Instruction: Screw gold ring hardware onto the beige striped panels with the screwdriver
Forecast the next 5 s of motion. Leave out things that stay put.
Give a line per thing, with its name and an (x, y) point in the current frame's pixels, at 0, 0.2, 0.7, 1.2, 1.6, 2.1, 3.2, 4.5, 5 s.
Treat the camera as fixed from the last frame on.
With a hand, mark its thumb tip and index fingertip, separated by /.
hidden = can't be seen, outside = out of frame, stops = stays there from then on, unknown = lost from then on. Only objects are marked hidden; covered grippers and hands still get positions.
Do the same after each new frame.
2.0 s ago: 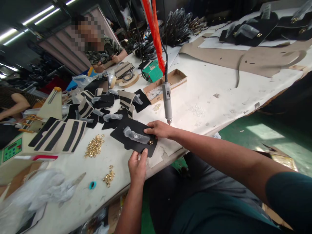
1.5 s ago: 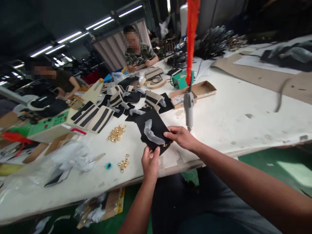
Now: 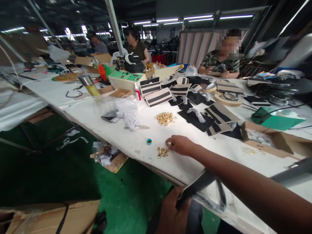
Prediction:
beige striped panel with black back and wrapped handle: (201, 187) (203, 187) (208, 192) (213, 180) (231, 178) (249, 185) (265, 191) (226, 212) (228, 213)
gold ring fitting: (169, 144) (171, 145) (175, 144) (251, 161) (247, 190) (261, 196) (273, 194) hidden hidden
left hand: (188, 199)/(191, 193) (191, 200)/(195, 193) (198, 208)/(203, 201) (205, 186)/(204, 177) (230, 194)/(227, 182) (246, 204)/(255, 197) unknown
right hand: (170, 146)/(166, 144) (173, 148)/(170, 148) (178, 148)/(174, 149) (255, 164)/(246, 160) (252, 198)/(246, 194) (264, 205)/(264, 204) (269, 233)/(282, 207) (244, 180)/(243, 185) (234, 180)/(236, 186)

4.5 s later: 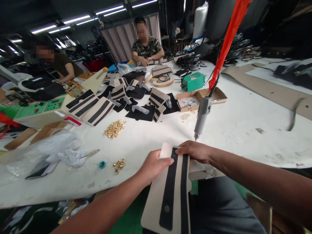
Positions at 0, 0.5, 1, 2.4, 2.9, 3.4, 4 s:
beige striped panel with black back and wrapped handle: (171, 190) (178, 184) (174, 181) (175, 170) (176, 172) (175, 178) (177, 182)
left hand: (174, 160)/(172, 156) (173, 161)/(173, 158) (172, 160)/(168, 148) (171, 160)/(172, 153) (172, 161)/(172, 153) stops

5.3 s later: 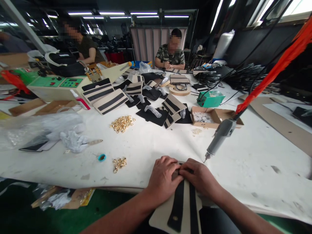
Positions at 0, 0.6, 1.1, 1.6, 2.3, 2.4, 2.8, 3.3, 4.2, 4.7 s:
beige striped panel with black back and wrapped handle: (179, 201) (181, 206) (179, 204) (181, 195) (180, 199) (180, 202) (184, 207) stops
grey electric screwdriver on an orange strap: (220, 136) (220, 136) (220, 136) (220, 136) (224, 137) (224, 137) (208, 147) (205, 148) (202, 149) (201, 149)
small gold screw: hidden (180, 171) (180, 164) (180, 162) (183, 170) stops
left hand: (181, 177)/(181, 170) (183, 176)/(182, 168) (180, 174)/(182, 166) (178, 171)/(181, 164) (182, 175)/(183, 168) (183, 176)/(183, 168) (184, 177)/(184, 169) (184, 177)/(184, 170) (184, 174)/(183, 168) (183, 173)/(182, 169)
right hand: (181, 171)/(181, 176) (183, 171)/(183, 175) (182, 170)/(183, 170) (182, 168)/(182, 169) (222, 137)/(223, 134) (216, 132)/(216, 133) (185, 154)/(190, 151) (182, 154)/(187, 155) (181, 161)/(187, 158) (179, 159)/(185, 158)

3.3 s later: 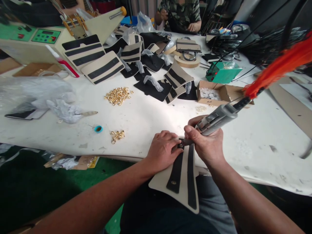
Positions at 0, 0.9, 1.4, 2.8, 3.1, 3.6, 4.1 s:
beige striped panel with black back and wrapped handle: (179, 174) (178, 174) (178, 174) (173, 166) (175, 164) (179, 156) (178, 159)
grey electric screwdriver on an orange strap: (214, 121) (209, 122) (209, 123) (246, 122) (237, 115) stops
right hand: (184, 127)/(189, 129) (181, 135)/(188, 132) (180, 133)/(187, 132) (248, 118)/(243, 119) (189, 116)/(187, 113) (172, 106)/(172, 108) (209, 88)/(206, 91)

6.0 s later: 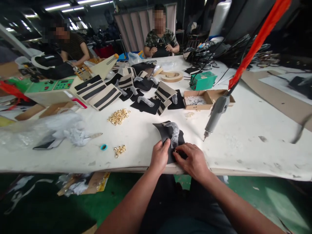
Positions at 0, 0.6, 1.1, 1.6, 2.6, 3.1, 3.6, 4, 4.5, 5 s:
beige striped panel with black back and wrapped handle: (171, 140) (171, 142) (170, 142) (168, 157) (166, 156) (171, 160) (186, 157) outside hidden hidden
beige striped panel with black back and wrapped handle: (165, 92) (165, 92) (165, 92) (165, 92) (165, 92) (165, 92) (165, 92) (165, 92) (162, 94) (169, 85)
gold ring fitting: (176, 151) (175, 152) (175, 154) (174, 175) hidden hidden hidden hidden hidden hidden
left hand: (170, 139)/(172, 144) (169, 139)/(172, 145) (168, 139)/(172, 142) (159, 138)/(166, 139) (163, 149)/(169, 147) unknown
right hand: (175, 152)/(176, 151) (176, 155)/(172, 154) (181, 158)/(176, 150) (182, 167)/(179, 156) unknown

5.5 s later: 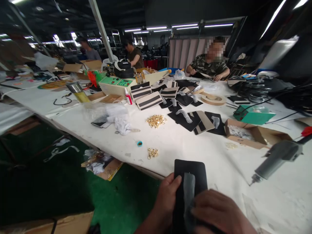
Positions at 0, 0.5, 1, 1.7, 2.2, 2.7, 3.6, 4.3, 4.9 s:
beige striped panel with black back and wrapped handle: (190, 195) (175, 208) (174, 201) (224, 211) (239, 205) (236, 208) (222, 220) (219, 207) (211, 204)
gold ring fitting: hidden (157, 151) (180, 157) (221, 192) (237, 199) hidden hidden hidden hidden
left hand: (183, 174)/(187, 173) (167, 186)/(171, 182) (166, 182)/(168, 175) (210, 209)/(208, 191) (229, 231)/(237, 206) outside/(247, 220) (225, 183)/(217, 175) (208, 175)/(208, 169) (209, 176)/(212, 171)
right hand: (198, 233)/(187, 225) (160, 152)/(157, 150) (179, 159)/(179, 160) (223, 199)/(221, 196) (239, 208)/(236, 205) (254, 219)/(239, 209) (229, 180)/(225, 187) (214, 174)/(215, 173) (212, 172)/(212, 171)

